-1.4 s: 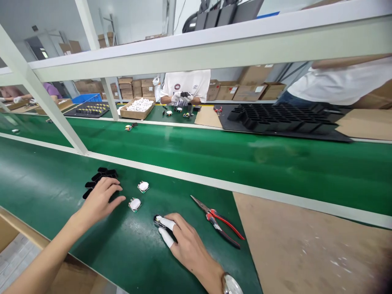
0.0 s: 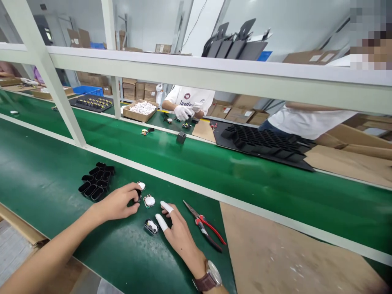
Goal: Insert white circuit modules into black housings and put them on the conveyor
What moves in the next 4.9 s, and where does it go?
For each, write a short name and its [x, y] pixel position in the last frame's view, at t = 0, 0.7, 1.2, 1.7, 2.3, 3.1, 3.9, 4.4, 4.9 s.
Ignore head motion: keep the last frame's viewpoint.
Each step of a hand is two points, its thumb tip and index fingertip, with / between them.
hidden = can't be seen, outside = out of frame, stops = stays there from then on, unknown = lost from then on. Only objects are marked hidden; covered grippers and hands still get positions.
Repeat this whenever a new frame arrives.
black housing with white module inside: [151, 227] [151, 227] [151, 227] [151, 227] [151, 227] [126, 198] stops
white circuit module: [149, 201] [159, 205] [160, 204] [161, 203] [165, 206] [168, 208] [166, 210] [168, 208] [165, 211]
black plastic housing: [135, 197] [138, 204] [141, 205] [143, 204] [143, 203] [144, 203] [152, 208] [151, 210] [151, 212]
left hand: [137, 203]/[135, 204] [141, 209]/[146, 196] [145, 211]/[150, 197] [144, 213]/[149, 195] [153, 238]/[159, 212] [135, 203]/[137, 188] [153, 215]/[158, 197] [153, 214]/[160, 207] [155, 221]/[157, 199]
right hand: [161, 215]/[161, 202] [168, 215]/[158, 201] [163, 214]/[163, 195] [164, 211]/[165, 194] [166, 213]/[166, 199] [170, 215]/[169, 201] [170, 221]/[171, 205] [171, 219]/[174, 203] [169, 222]/[169, 206]

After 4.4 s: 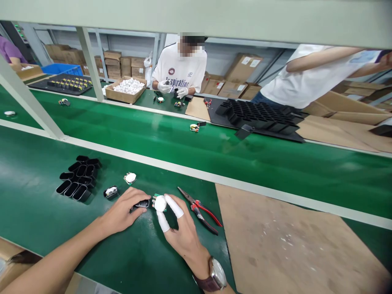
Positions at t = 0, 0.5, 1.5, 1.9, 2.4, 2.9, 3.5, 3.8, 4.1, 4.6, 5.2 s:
white circuit module: [159, 203] [155, 208] [150, 209] [149, 209] [149, 207] [146, 204] [148, 209] [149, 209] [150, 209] [151, 211] [162, 203]
left hand: [144, 208]/[152, 199] [147, 214]/[148, 191] [142, 211]/[148, 188] [143, 212]/[150, 190] [144, 214]/[150, 194] [146, 213]/[148, 194] [146, 218]/[150, 193] [147, 218]/[152, 194] [145, 216]/[153, 195] [146, 216]/[153, 197] [145, 213]/[147, 189]
right hand: [164, 211]/[165, 196] [161, 216]/[160, 202] [158, 217]/[156, 202] [156, 216]/[153, 199] [158, 219]/[151, 210] [154, 222]/[146, 204] [152, 219]/[147, 206] [156, 217]/[151, 204] [156, 217]/[153, 204] [158, 220]/[153, 205] [170, 215]/[172, 201]

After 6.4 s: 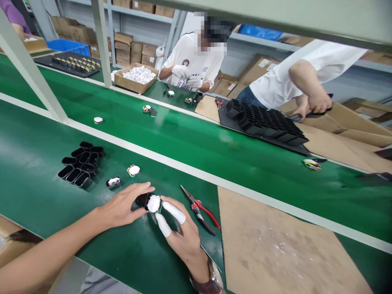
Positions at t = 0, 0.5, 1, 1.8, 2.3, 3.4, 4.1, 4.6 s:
black plastic housing: [143, 200] [144, 201] [146, 203] [146, 205] [153, 204] [155, 210] [152, 208] [152, 208]
metal tweezers: [211, 261] [211, 261] [211, 261] [211, 261] [211, 261] [211, 261] [198, 233] [194, 230]
left hand: [146, 206]/[152, 183] [146, 207]/[154, 185] [146, 207]/[154, 188] [146, 211]/[155, 184] [147, 147]/[147, 135] [163, 202]/[167, 191] [156, 214]/[163, 194] [156, 216]/[164, 196]
right hand: [163, 216]/[163, 201] [161, 215]/[161, 200] [155, 217]/[151, 206] [159, 211]/[154, 203] [159, 212]/[152, 202] [157, 214]/[153, 208] [196, 233]/[188, 214] [202, 235]/[196, 226]

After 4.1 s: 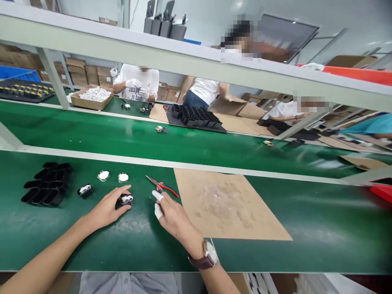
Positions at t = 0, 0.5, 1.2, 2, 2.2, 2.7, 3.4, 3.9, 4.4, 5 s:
metal tweezers: [158, 203] [156, 202] [142, 199] [144, 199] [143, 200] [139, 195] [134, 196] [138, 200] stops
left hand: [128, 204]/[131, 186] [128, 205]/[133, 187] [126, 196]/[129, 189] [113, 186]/[111, 170] [127, 208]/[128, 182] [127, 206]/[132, 187] [127, 207]/[132, 187] [129, 215]/[132, 187] [132, 216]/[133, 190] [132, 217]/[133, 191]
right hand: [159, 205]/[151, 193] [163, 205]/[158, 199] [148, 204]/[140, 192] [149, 204]/[143, 194] [148, 202]/[140, 197] [148, 198]/[139, 198] [145, 200]/[136, 202] [156, 207]/[145, 207] [151, 206]/[143, 212] [145, 205]/[141, 210]

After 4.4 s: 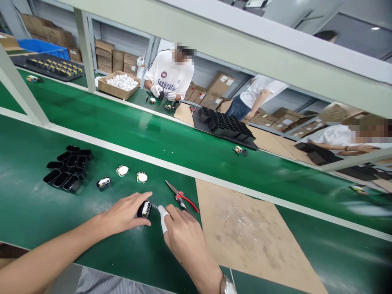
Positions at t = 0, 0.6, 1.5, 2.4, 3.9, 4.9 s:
black housing with white module inside: [104, 184] [104, 184] [104, 184] [104, 184] [151, 204] [150, 205]
white circuit module: [146, 208] [147, 209] [152, 205] [165, 149] [178, 146] [178, 146]
black plastic housing: [144, 210] [144, 211] [151, 207] [163, 151] [177, 148] [177, 148]
metal tweezers: [157, 207] [156, 207] [166, 209] [170, 209] [165, 207] [161, 205]
left hand: [149, 223]/[153, 194] [148, 223]/[153, 195] [146, 211]/[150, 212] [144, 153]/[141, 154] [151, 209]/[153, 200] [149, 210]/[152, 201]
right hand: [174, 219]/[165, 223] [167, 215]/[162, 220] [171, 210]/[166, 205] [165, 207]/[168, 200] [175, 215]/[165, 209] [173, 213]/[164, 215]

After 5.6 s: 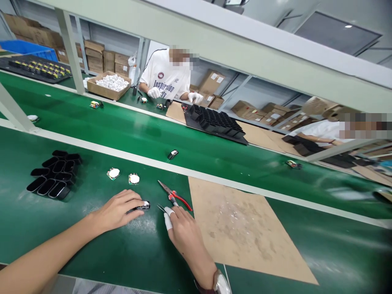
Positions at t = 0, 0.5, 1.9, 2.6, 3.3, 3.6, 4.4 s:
black housing with white module inside: [143, 205] [142, 208] [140, 210] [139, 209] [151, 141] [165, 146] [165, 146]
metal tweezers: [164, 210] [154, 211] [151, 216] [149, 211] [160, 201] [186, 211] [188, 214]
left hand: [142, 211]/[147, 205] [143, 220]/[147, 201] [143, 218]/[147, 202] [139, 211]/[141, 206] [134, 144]/[133, 143] [123, 143]/[122, 131] [129, 193]/[133, 179]
right hand: [172, 214]/[166, 213] [163, 216]/[157, 211] [170, 229]/[158, 229] [148, 212]/[143, 203] [170, 208]/[160, 201] [167, 212]/[160, 201] [162, 204]/[156, 198]

